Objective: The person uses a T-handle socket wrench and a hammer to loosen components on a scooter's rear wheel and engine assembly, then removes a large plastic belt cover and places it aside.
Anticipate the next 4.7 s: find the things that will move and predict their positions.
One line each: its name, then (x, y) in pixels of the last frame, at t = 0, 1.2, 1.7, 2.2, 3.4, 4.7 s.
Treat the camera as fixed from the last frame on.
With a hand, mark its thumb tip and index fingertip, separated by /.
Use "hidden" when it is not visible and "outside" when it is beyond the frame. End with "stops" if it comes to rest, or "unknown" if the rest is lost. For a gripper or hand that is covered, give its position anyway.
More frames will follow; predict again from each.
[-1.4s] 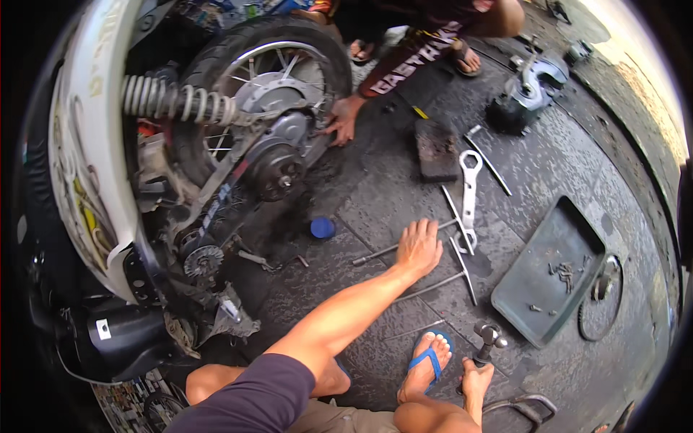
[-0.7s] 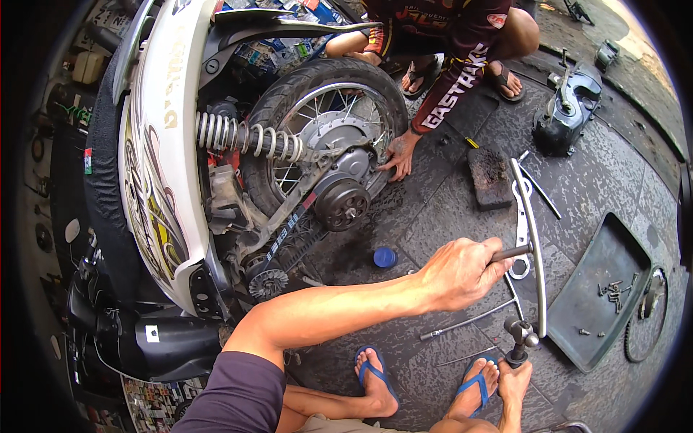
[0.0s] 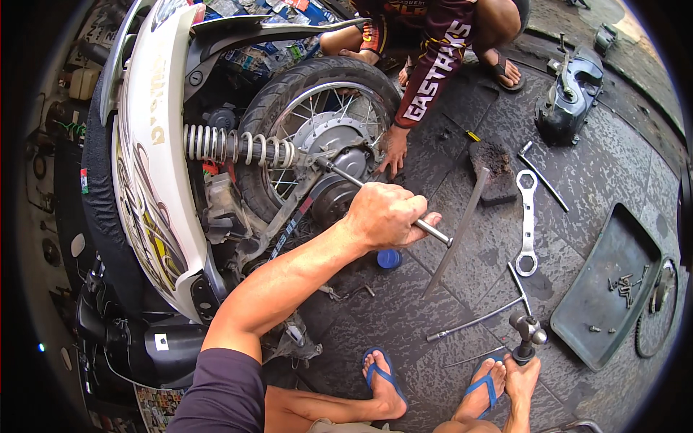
ball-peen hammer: (526, 336) (522, 357) (518, 313) (541, 355) stops
dark T-handle socket wrench: (403, 214) (384, 233) (403, 254) (482, 302) (435, 316) (435, 316)
left hand: (438, 218)/(405, 217) (412, 237)/(382, 234) (438, 270)/(412, 262) (492, 312)/(483, 301) (375, 369)/(376, 368) (405, 360)/(398, 362)
right hand: (510, 357)/(511, 364) (471, 338)/(477, 345) (477, 311)/(483, 318) (531, 376)/(546, 370) (483, 343)/(494, 330) (405, 197)/(400, 187)

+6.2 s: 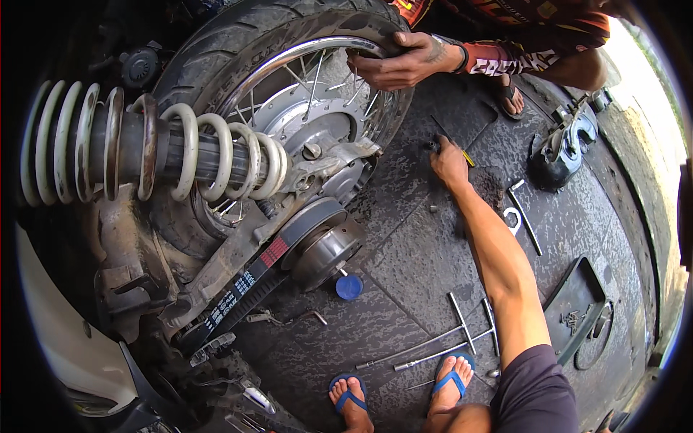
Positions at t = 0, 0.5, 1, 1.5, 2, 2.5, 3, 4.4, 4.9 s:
ball-peen hammer: (494, 373) (494, 373) (494, 373) (494, 373) (494, 373) (494, 373) (502, 369) (504, 375) (527, 334)
shiny T-handle socket wrench: (446, 351) (446, 351) (446, 351) (446, 351) (446, 351) (446, 351) (446, 351) (508, 379) (458, 314)
small metal bushing: (435, 144) (424, 150) (316, 176) (315, 175) (309, 177) hidden hidden hidden hidden
left hand: (351, 380)/(342, 381) (356, 380)/(345, 382) (352, 381)/(345, 382) outside outside outside (371, 413)/(356, 405) (556, 363)/(552, 352) (486, 347)/(481, 338)
right hand: (434, 152)/(440, 137) (420, 156)/(428, 149) (316, 197)/(332, 179) (318, 192)/(328, 175) (316, 195)/(327, 178) (446, 244)/(455, 213) (492, 393)/(510, 382) (492, 391)/(496, 394) (507, 345)/(505, 353)

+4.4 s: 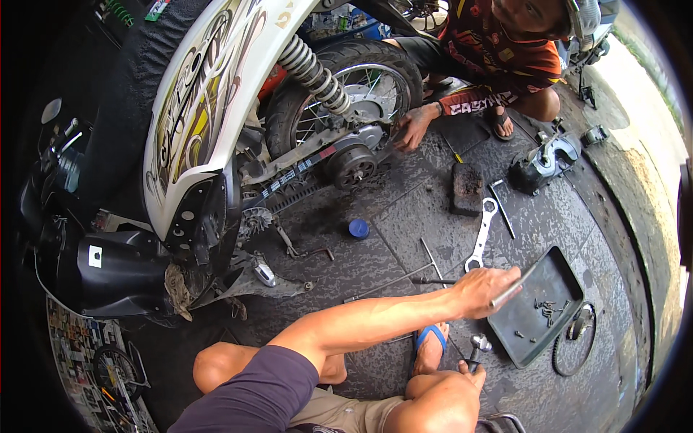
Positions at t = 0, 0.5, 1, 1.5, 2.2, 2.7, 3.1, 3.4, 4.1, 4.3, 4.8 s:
ball-peen hammer: (478, 351) (507, 280) (495, 278) (501, 271) (462, 276) (502, 283) (486, 264) (458, 248) (528, 292) (463, 246) (470, 250)
shiny T-handle socket wrench: (466, 285) (421, 193) (410, 180) (404, 176) (407, 178) (408, 172) (409, 173) (410, 174) (407, 174) (411, 174) (413, 173)
left hand: (514, 292)/(509, 281) (446, 248)/(441, 238) (437, 228)/(425, 218) (429, 224)/(419, 215) (433, 222)/(421, 214) (429, 215)/(412, 207) (425, 213)/(410, 207) (430, 211)/(414, 206) (428, 208)/(412, 203) (432, 205)/(416, 201) (434, 200)/(417, 198)
right hand: (464, 363)/(468, 370) (475, 292)/(474, 303) (459, 297)/(459, 306) (463, 291)/(465, 302) (427, 294)/(433, 299) (450, 297)/(454, 300) (440, 279)/(443, 287) (417, 266)/(422, 271) (481, 301)/(473, 309) (421, 256)/(422, 266) (429, 258)/(431, 266)

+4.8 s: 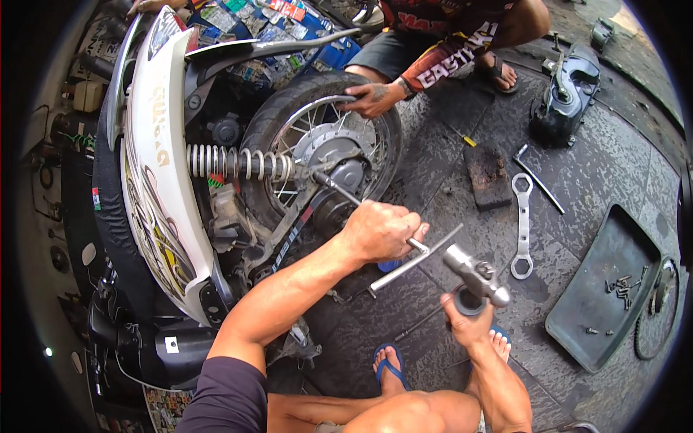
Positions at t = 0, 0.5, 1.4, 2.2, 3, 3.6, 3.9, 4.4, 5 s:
ball-peen hammer: (474, 283) (515, 286) hidden (519, 303) (438, 312) (465, 314) (443, 312) (452, 321) (423, 302)
shiny T-handle socket wrench: (374, 214) (372, 218) (428, 252) (371, 222) (370, 223) (371, 219) (369, 219) (366, 221) (364, 222)
left hand: (425, 226)/(402, 232) (421, 233)/(398, 238) (490, 300)/(460, 285) (426, 252)/(400, 245) (418, 242)/(392, 241) (418, 234)/(391, 238) (413, 238)/(388, 240) stops
right hand: (444, 290)/(450, 298) (474, 302)/(479, 308) (630, 379)/(630, 382) (474, 308)/(479, 312) (409, 322)/(417, 318) (427, 318)/(433, 319) (438, 318)/(436, 312) (436, 322)/(441, 312) (403, 314)/(408, 322)

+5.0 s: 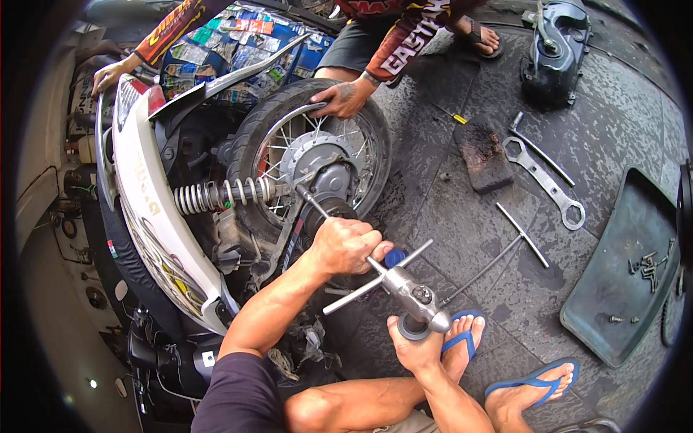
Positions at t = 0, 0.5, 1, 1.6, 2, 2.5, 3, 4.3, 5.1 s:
ball-peen hammer: (415, 305) (466, 315) (498, 335) (443, 335) (481, 313) (489, 308) (508, 262) (534, 233) (534, 233)
shiny T-handle socket wrench: (341, 232) (346, 225) (344, 228) (346, 223) (344, 226) (346, 225) (377, 234) (440, 253) (440, 253)
left hand: (391, 242)/(363, 248) (389, 239)/(363, 245) (386, 240)/(361, 247) (384, 233)/(361, 241) (382, 239)/(358, 245) (383, 237)/(358, 245) (417, 248)/(392, 252) (443, 364)/(450, 348) (419, 357)/(423, 353)
right hand: (393, 319)/(401, 326) (422, 324)/(427, 322) (439, 332)/(443, 333) (407, 328)/(416, 330) (440, 319)/(447, 326) (440, 318)/(449, 315) (476, 276)/(482, 283) (506, 371)/(534, 319) (620, 305)/(628, 298)

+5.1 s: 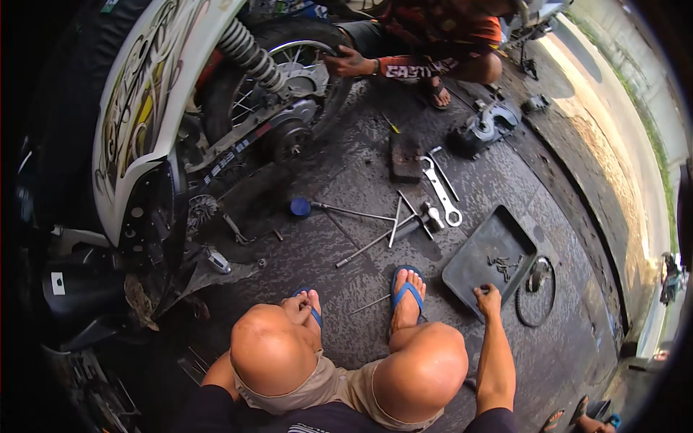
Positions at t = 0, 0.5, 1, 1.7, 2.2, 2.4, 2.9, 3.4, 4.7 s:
dark T-handle socket wrench: (379, 239) (379, 239) (379, 239) (379, 239) (379, 239) (379, 239) (379, 239) (379, 239) (390, 186)
short steel bolt: hidden (482, 256) (434, 247) (372, 168) (314, 127) (304, 110) (296, 106) (290, 102) hidden
left hand: (308, 306)/(308, 305) (281, 225)/(290, 204) (283, 64)/(274, 67) (283, 78)/(273, 76) (281, 76)/(270, 71) (283, 76)/(272, 71) (282, 76)/(271, 72) (284, 74)/(276, 75) (326, 174)/(323, 184)
right hand: (478, 289)/(483, 287) (475, 256)/(477, 257) (430, 248)/(430, 250) (373, 175)/(375, 168) (320, 131)/(318, 127) (310, 116)/(309, 110) (300, 110)/(298, 104) (293, 106)/(296, 102) (384, 189)/(380, 182)

